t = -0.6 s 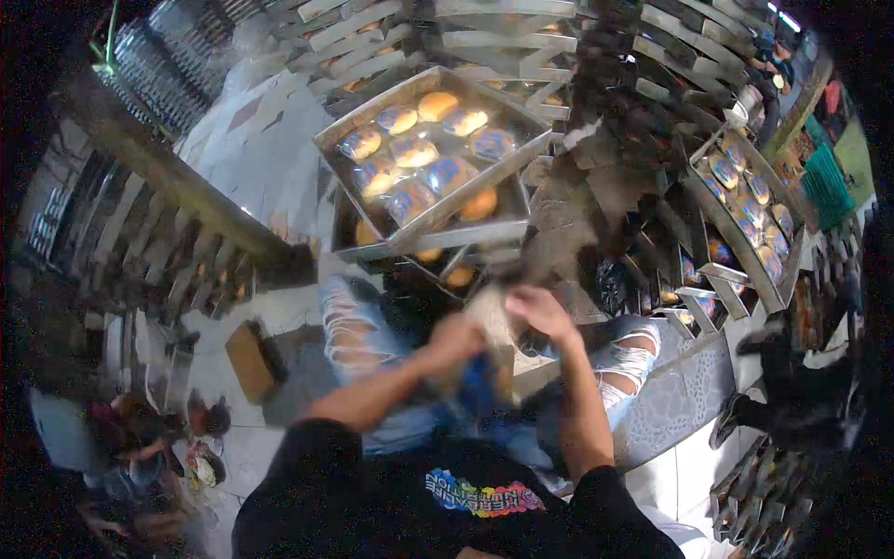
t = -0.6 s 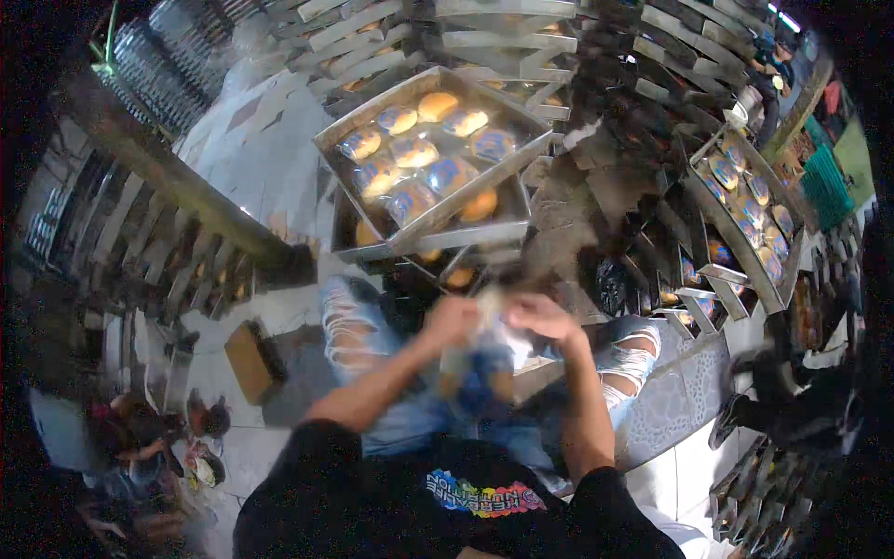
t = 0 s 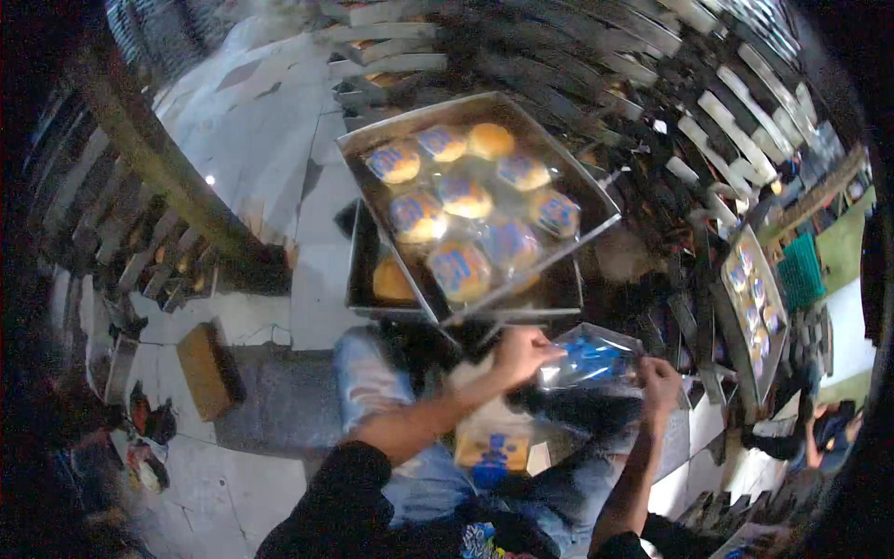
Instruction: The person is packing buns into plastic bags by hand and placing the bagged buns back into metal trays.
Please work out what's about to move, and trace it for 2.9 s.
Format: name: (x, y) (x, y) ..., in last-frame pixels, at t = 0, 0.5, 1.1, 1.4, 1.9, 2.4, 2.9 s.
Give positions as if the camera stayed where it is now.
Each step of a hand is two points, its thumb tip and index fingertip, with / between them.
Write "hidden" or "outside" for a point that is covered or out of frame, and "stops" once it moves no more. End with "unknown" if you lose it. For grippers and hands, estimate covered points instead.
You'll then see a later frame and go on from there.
round golden bun: (489, 140) (490, 146) (607, 183) (648, 377) (574, 409) (577, 399) (530, 397)
clear plastic bag with blue print: (590, 358) (568, 380) (559, 355) (548, 355) (529, 368) (565, 367) (530, 388)
left hand: (558, 350)/(542, 345) (557, 360)/(547, 348) (531, 333)/(527, 331) (513, 336)/(511, 341) (512, 340)/(503, 335) (526, 369)/(557, 338) (496, 343)/(536, 325)
right hand: (647, 349)/(644, 354) (477, 138)/(479, 130) (622, 189)/(617, 190) (662, 398)/(654, 371) (586, 425)/(579, 392) (565, 410)/(567, 375) (531, 413)/(554, 375)

